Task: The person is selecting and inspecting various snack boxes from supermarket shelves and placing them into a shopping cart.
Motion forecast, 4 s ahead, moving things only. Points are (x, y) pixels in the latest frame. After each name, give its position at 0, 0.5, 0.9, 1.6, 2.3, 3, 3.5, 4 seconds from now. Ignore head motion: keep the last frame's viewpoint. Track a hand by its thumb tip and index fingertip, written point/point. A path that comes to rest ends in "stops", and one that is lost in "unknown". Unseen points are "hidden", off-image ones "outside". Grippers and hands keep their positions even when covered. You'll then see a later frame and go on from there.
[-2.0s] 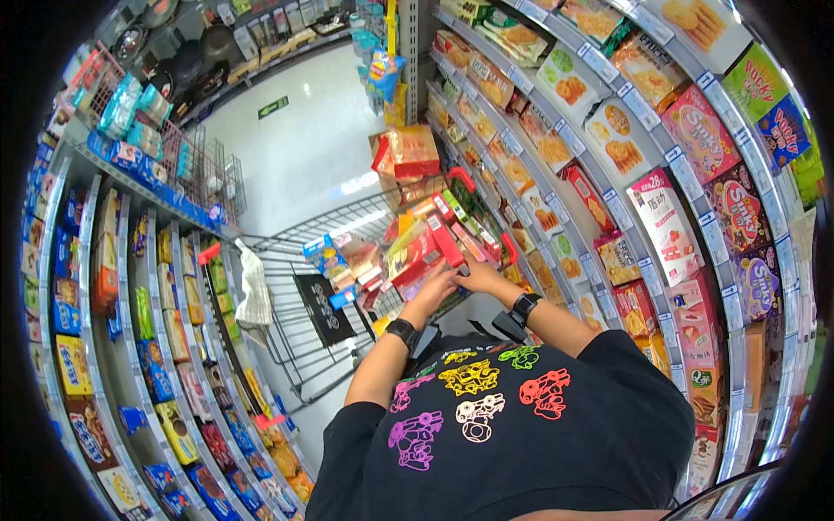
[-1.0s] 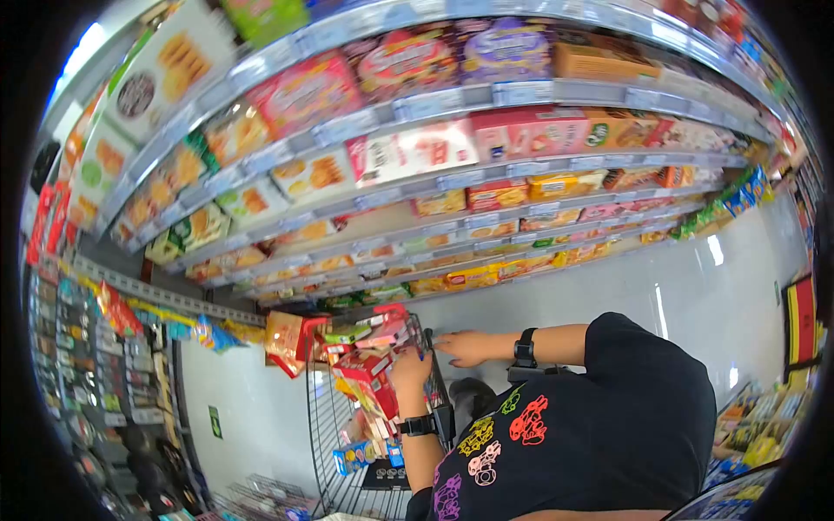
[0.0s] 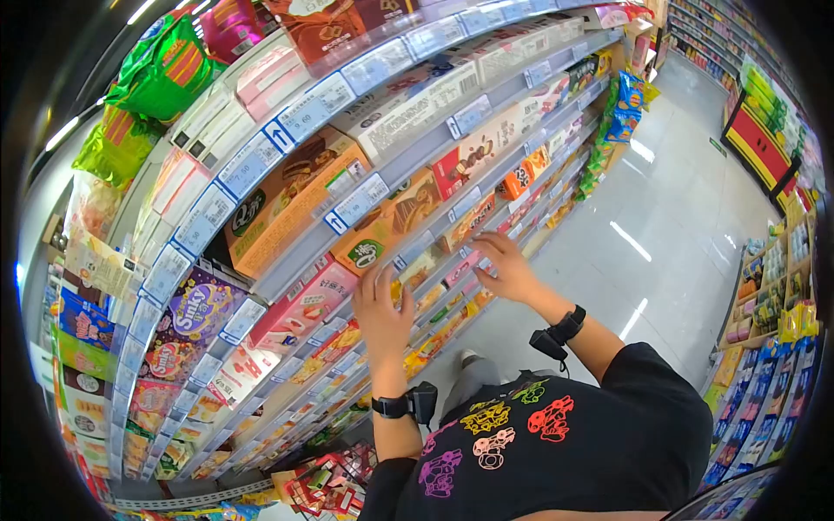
orange Q cake box: (388, 221) (379, 239) (389, 232) (392, 229) (408, 232) (392, 472) outside outside
left hand: (405, 291)/(389, 267) (371, 249)/(350, 230) (376, 249)/(356, 233) (381, 261)/(350, 228) (402, 268)/(386, 254) (462, 504)/(375, 502) outside outside
right hand: (480, 270)/(473, 244) (387, 236)/(377, 207) (405, 216)/(396, 191) (427, 213)/(409, 185) (454, 218)/(441, 200) (463, 447)/(412, 415) outside/(420, 516) outside/(414, 514)

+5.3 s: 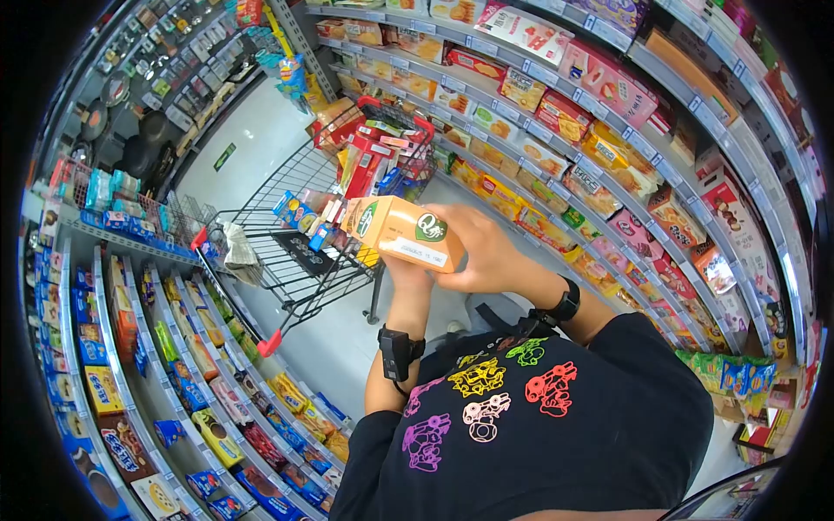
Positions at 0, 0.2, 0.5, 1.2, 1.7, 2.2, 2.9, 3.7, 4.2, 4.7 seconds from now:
orange Q cake box: (401, 232) (397, 217) (390, 185) (337, 222) (362, 247) (350, 249) (349, 256) stops
pink strawberry pie box: (610, 86) (610, 86) (610, 86) (610, 86) (610, 86) (610, 86) (610, 86) (610, 83) (645, 108) (638, 163)
left hand: (386, 228)/(405, 212) (370, 214)/(391, 196) (360, 174)/(381, 158) (297, 220)/(311, 209) (330, 242)/(343, 245) (323, 241)/(309, 248) (539, 184)/(535, 167) (578, 46)/(568, 41) (617, 88)/(604, 73) (577, 157)/(583, 144)
right hand: (439, 270)/(429, 209) (433, 250)/(419, 187) (418, 186)/(393, 140) (335, 199)/(312, 191) (350, 234)/(334, 231) (346, 236)/(336, 228) (589, 227)/(594, 217) (636, 113)/(647, 112) (661, 150)/(672, 140) (679, 184)/(690, 159)

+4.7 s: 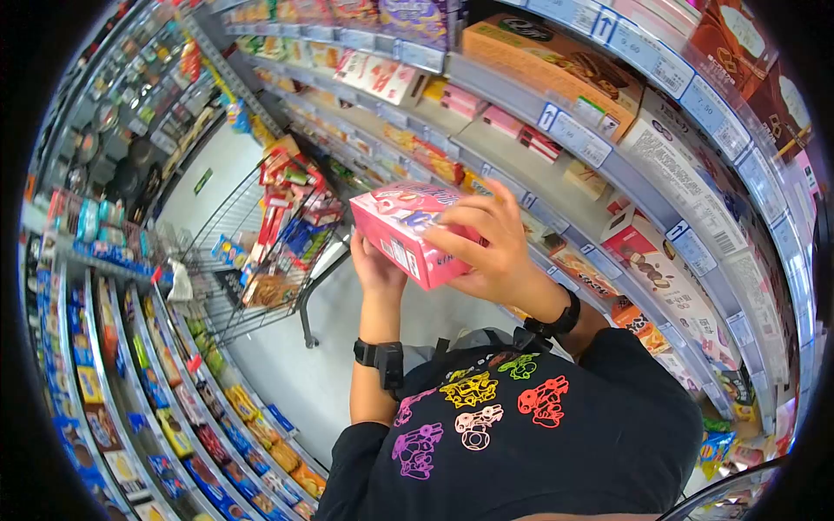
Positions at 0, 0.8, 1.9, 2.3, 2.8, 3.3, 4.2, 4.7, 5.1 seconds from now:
pink strawberry pie box: (417, 232) (241, 390) (229, 219) (204, 219) (220, 255) (251, 278) (245, 291) stops
left hand: (355, 230)/(381, 208) (226, 471)/(172, 443) (195, 242)/(176, 210) (177, 240)/(163, 217) (204, 264)/(198, 250) (238, 288)/(231, 274) (317, 198)/(321, 189) (335, 110)/(328, 96) (334, 59)/(336, 64)
right hand: (444, 266)/(429, 237) (282, 315)/(264, 314) (255, 182)/(245, 194) (220, 214)/(229, 194) (217, 260)/(215, 249) (248, 275)/(239, 264) (347, 199)/(353, 192) (387, 138)/(395, 129) (405, 87)/(426, 86)

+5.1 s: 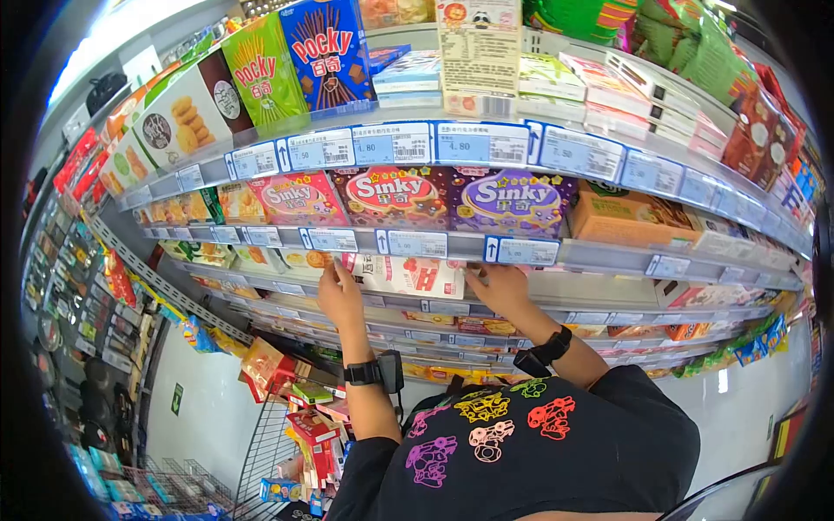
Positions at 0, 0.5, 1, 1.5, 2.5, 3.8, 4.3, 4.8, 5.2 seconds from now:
white strawberry snack box: (404, 275) (402, 278) (430, 388) (441, 504) outside (307, 519) (310, 519) outside outside
left hand: (341, 264)/(340, 268) (349, 288)/(350, 291) (373, 426)/(378, 405) (411, 509)/(404, 486) outside (299, 519)/outside (295, 516)/outside outside outside
right hand: (465, 276)/(479, 263) (460, 297)/(479, 265) (486, 403)/(484, 359) (486, 517)/(468, 510) outside (311, 517)/(291, 509) (324, 513)/(299, 503) outside/(323, 509) outside/(382, 518)

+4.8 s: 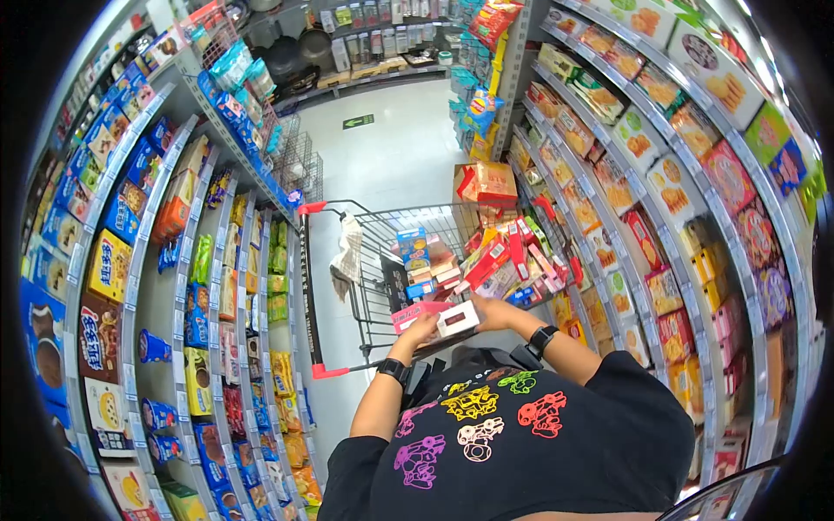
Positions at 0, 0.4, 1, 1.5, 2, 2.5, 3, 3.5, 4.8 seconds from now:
white and red chocolate snack box: (723, 473) (723, 473) (723, 473) (723, 473) (723, 473) (718, 477) (717, 487) (696, 512) (518, 476)
left hand: (440, 314)/(439, 317) (441, 359)/(443, 354) (563, 440)/(564, 440) (634, 518)/(640, 512) (721, 459)/(740, 437) (723, 460)/(738, 441) (720, 468)/(740, 459) unknown
right hand: (478, 331)/(472, 299) (499, 369)/(509, 353) (577, 501)/(575, 498) outside (712, 511)/(716, 512) (717, 507)/(720, 508) (710, 520)/(711, 518) outside (555, 447)/(521, 445)

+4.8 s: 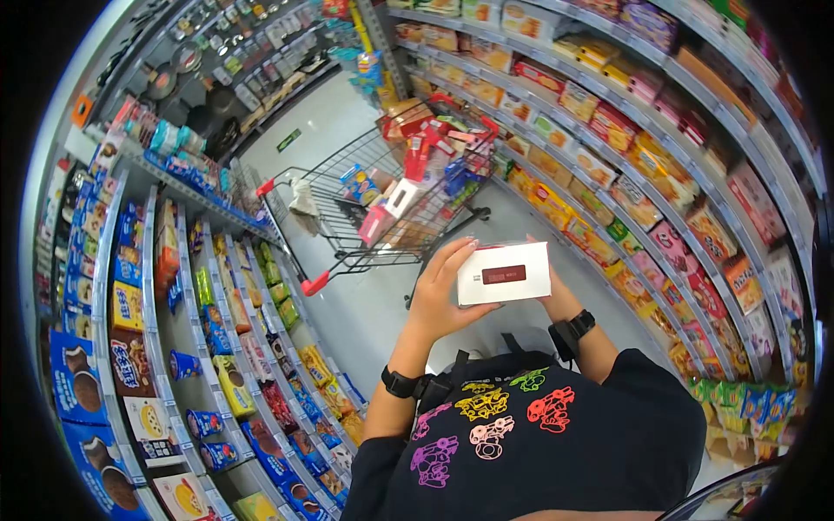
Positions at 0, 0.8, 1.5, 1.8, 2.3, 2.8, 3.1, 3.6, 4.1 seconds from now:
white and red chocolate snack box: (503, 274) (368, 153) (378, 211) (377, 215) (369, 209) (351, 202) (354, 203) (354, 203) hidden
left hand: (496, 302)/(476, 246) (327, 138)/(324, 139) (350, 191)/(340, 194) (349, 192)/(338, 195) (340, 198)/(329, 197) (326, 206)/(316, 197) (348, 195)/(348, 187) (553, 320)/(553, 324) (628, 363)/(624, 364)
right hand: (525, 232)/(490, 246) (402, 131)/(399, 142) (382, 188)/(383, 202) (385, 191)/(390, 207) (367, 178)/(383, 187) (350, 191)/(354, 185) (370, 193)/(369, 182) (604, 344)/(610, 342) (621, 387)/(626, 383)

